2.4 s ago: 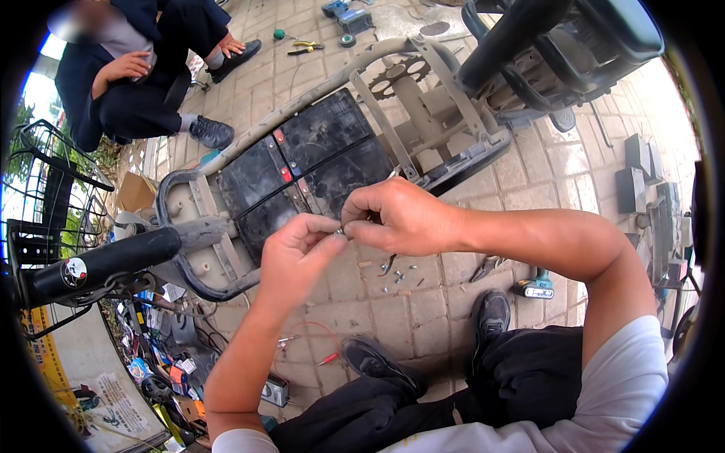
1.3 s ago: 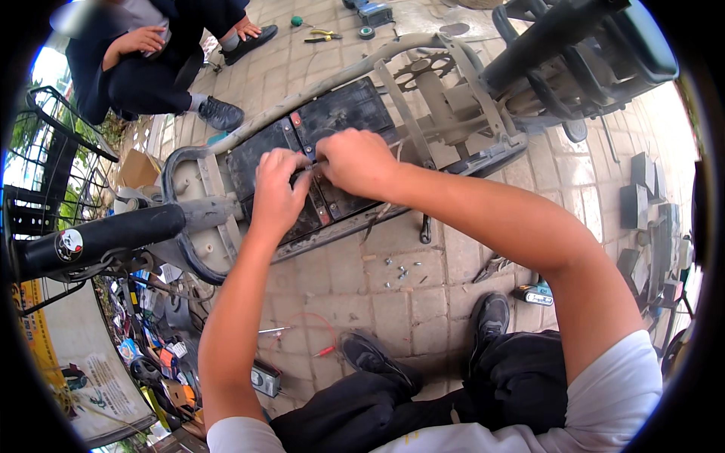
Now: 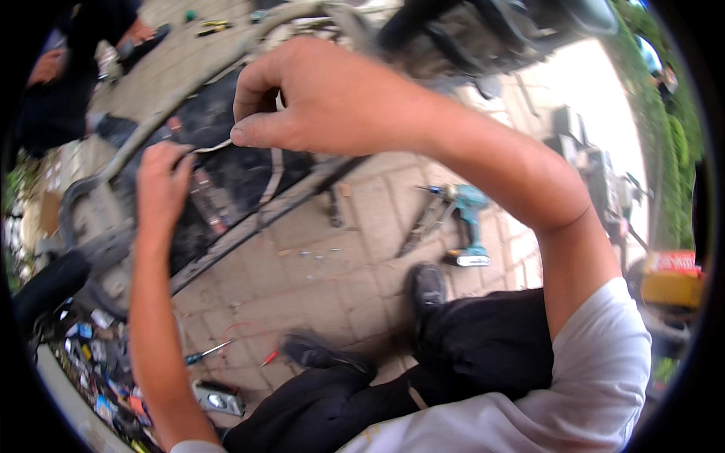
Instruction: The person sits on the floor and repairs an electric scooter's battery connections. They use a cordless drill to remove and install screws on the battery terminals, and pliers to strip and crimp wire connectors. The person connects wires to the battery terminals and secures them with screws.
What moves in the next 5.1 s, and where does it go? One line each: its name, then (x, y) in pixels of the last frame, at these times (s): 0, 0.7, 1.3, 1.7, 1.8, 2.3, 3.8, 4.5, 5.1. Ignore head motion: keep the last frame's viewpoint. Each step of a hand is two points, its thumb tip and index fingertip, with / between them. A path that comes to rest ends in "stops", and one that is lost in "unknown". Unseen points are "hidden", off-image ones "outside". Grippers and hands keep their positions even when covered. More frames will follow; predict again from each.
teal cordless drill: (467, 213) (476, 210) (595, 184) (183, 108) (175, 114) (168, 123) (138, 134) stops
white two-strand wire: (270, 153) (244, 134) (240, 134) (238, 135) stops
left hand: (187, 156)/(184, 151) (200, 157)/(194, 150) (209, 151)/(203, 145) (212, 149)/(206, 146) (212, 148)/(205, 146) stops
right hand: (254, 138)/(270, 119) (473, 219)/(472, 216) (589, 216)/(575, 172) (213, 162)/(202, 113) (206, 158)/(192, 115) (196, 155)/(195, 119) (176, 156)/(185, 122) (174, 148)/(187, 118) (175, 149)/(180, 119)

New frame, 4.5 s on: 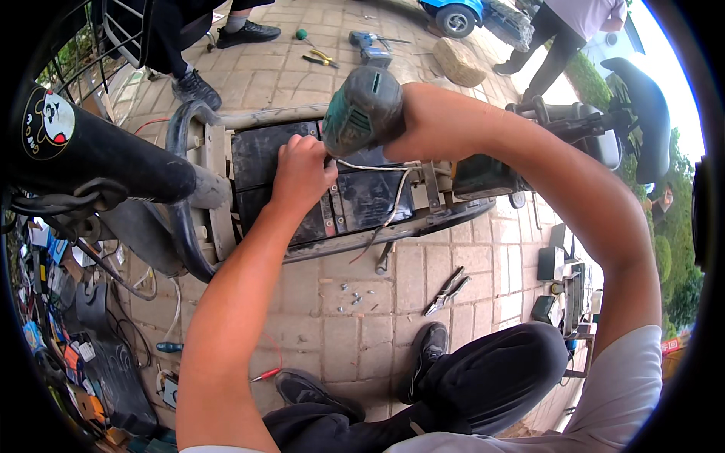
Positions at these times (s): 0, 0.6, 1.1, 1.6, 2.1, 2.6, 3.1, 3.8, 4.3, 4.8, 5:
white two-strand wire: (381, 169) (381, 168) (382, 168) (382, 167) (386, 169) (389, 169) (389, 169) (379, 167) (389, 170) (393, 174) (394, 177)
left hand: (331, 163)/(329, 156) (330, 163)/(328, 155) (329, 162)/(326, 155) (328, 162)/(327, 155) (344, 163)/(334, 143) (372, 149)/(353, 115) (363, 166)/(361, 137) (327, 167)/(322, 153) (380, 202)/(366, 166) (372, 179)/(371, 177) (375, 187)/(374, 182)
right hand: (395, 154)/(394, 139) (394, 155)/(387, 135) (392, 154)/(380, 132) (397, 157)/(382, 136) (395, 151)/(387, 129) (400, 147)/(394, 128) (408, 145)/(386, 123) (396, 146)/(392, 132) (384, 151)/(367, 115) (398, 147)/(375, 121) (402, 147)/(376, 118)

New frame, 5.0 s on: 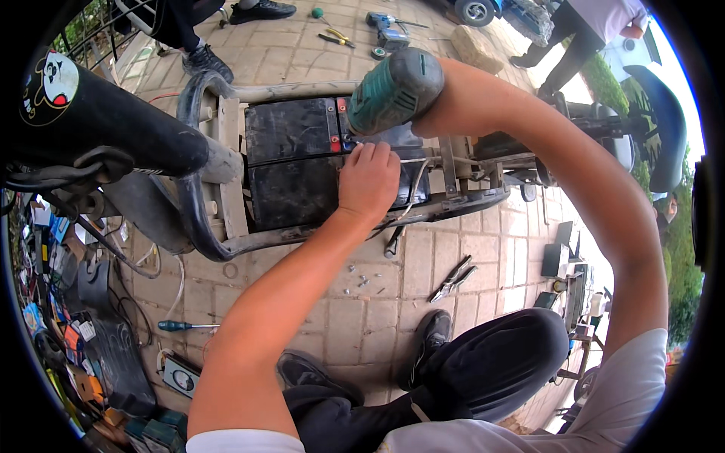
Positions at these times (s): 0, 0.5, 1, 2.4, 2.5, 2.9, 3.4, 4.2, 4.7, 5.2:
teal cordless drill: (404, 96) (400, 92) (395, 93) (416, 99) (417, 99) (436, 90) (440, 294) (462, 278) stops
white two-strand wire: (412, 160) (412, 159) (412, 160) (407, 172) (404, 171) (407, 174) (424, 172) (444, 240) (466, 238) (465, 240)
left hand: (391, 169)/(390, 163) (389, 164)/(389, 159) (388, 167)/(388, 162) (340, 176)/(340, 165) (341, 175)/(338, 169) (345, 172)/(344, 166) (354, 171)/(353, 164) (363, 202)/(368, 192) (380, 196)/(393, 188) (392, 193)/(392, 192)
right hand: (425, 129)/(400, 98) (423, 123)/(411, 105) (421, 129)/(405, 102) (410, 138)/(412, 119) (410, 140)/(413, 120) (427, 141)/(427, 115) (435, 310)/(428, 301) (388, 200)/(379, 194) (400, 196)/(394, 196) (411, 192)/(410, 186)

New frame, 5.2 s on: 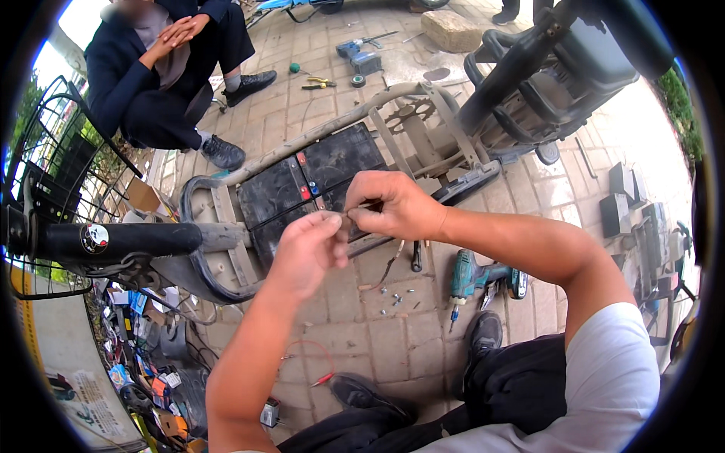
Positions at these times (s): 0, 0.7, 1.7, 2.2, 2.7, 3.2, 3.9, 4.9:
white two-strand wire: (399, 249) (400, 251) (400, 243) (400, 246) (404, 248) (400, 240) (402, 246) (414, 249)
small silver screw: (343, 214) hidden (341, 204) (343, 206) (340, 205) (338, 204) hidden (395, 211)
left hand: (337, 223)/(341, 221) (334, 212)/(340, 219) (336, 217)/(328, 200) (330, 204)/(339, 214) (343, 215)/(339, 212) (339, 210)/(334, 201) (335, 210)/(345, 212) (383, 208)/(391, 208)
right hand: (357, 215)/(353, 211) (351, 212)/(351, 205) (355, 204)/(353, 199) (354, 205)/(352, 202) (355, 210)/(355, 204) (351, 204)/(344, 197) (362, 201)/(360, 191) (406, 207)/(407, 200)

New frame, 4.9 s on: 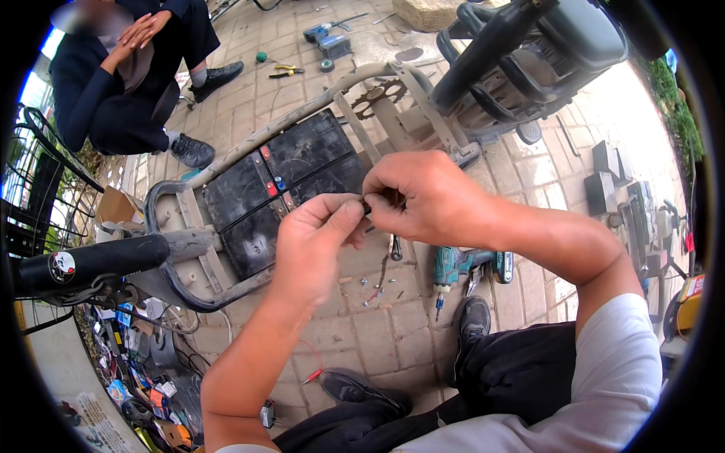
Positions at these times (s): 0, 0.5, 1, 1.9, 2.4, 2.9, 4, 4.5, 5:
teal cordless drill: (461, 265) (461, 265) (461, 265) (461, 265) (461, 265) (461, 265) (461, 265) (456, 249) (461, 225)
white two-strand wire: (389, 247) (387, 236) (384, 228) (382, 224) (382, 256) (383, 206) (367, 177) stops
small silver screw: (365, 206) (364, 192) (363, 179) hidden hidden hidden hidden hidden hidden
left hand: (352, 204)/(361, 203) (337, 190)/(348, 188) (368, 196)/(363, 189) (328, 185)/(340, 189) (356, 191)/(358, 197) (378, 164)/(381, 156) (317, 156)/(330, 162) (315, 164)/(340, 184) (323, 164)/(345, 154)
right hand: (378, 201)/(378, 194) (374, 193)/(371, 186) (380, 190)/(382, 185) (369, 182)/(360, 171) (377, 200)/(382, 190) (384, 152)/(386, 142) (490, 252)/(495, 239) (479, 245)/(473, 233) (489, 265)/(478, 256)

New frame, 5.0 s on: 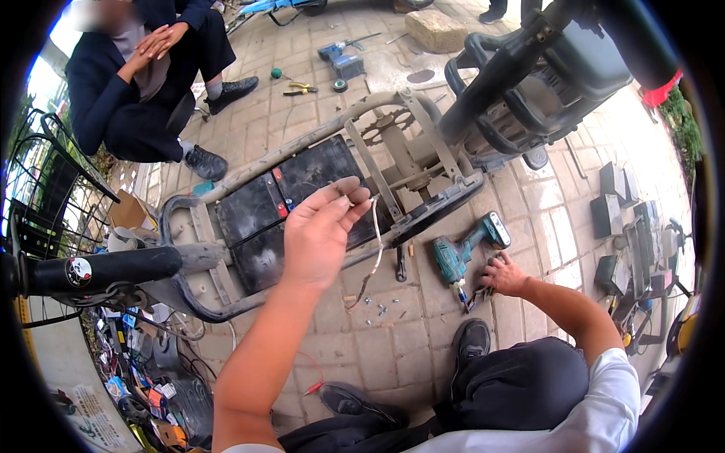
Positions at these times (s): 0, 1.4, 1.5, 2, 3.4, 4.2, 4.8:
metal pliers with dark handles: (479, 293) (542, 206) (539, 204) (365, 181) (416, 181) (421, 176) (422, 184)
white two-strand wire: (374, 206) (375, 232) (375, 231) hidden (366, 203) (371, 203) (371, 226)
left hand: (332, 193)/(353, 184) (371, 213)/(366, 203) (372, 213)/(366, 203) (396, 199)/(359, 207) (328, 193)/(330, 191) (339, 195)/(339, 187) (370, 201)/(349, 204)
right hand: (492, 289)/(481, 279) (484, 198)/(484, 192) (484, 198)/(484, 191) (468, 199)/(469, 196) (454, 190)/(453, 182) (453, 194)/(453, 190) (457, 199)/(459, 196)

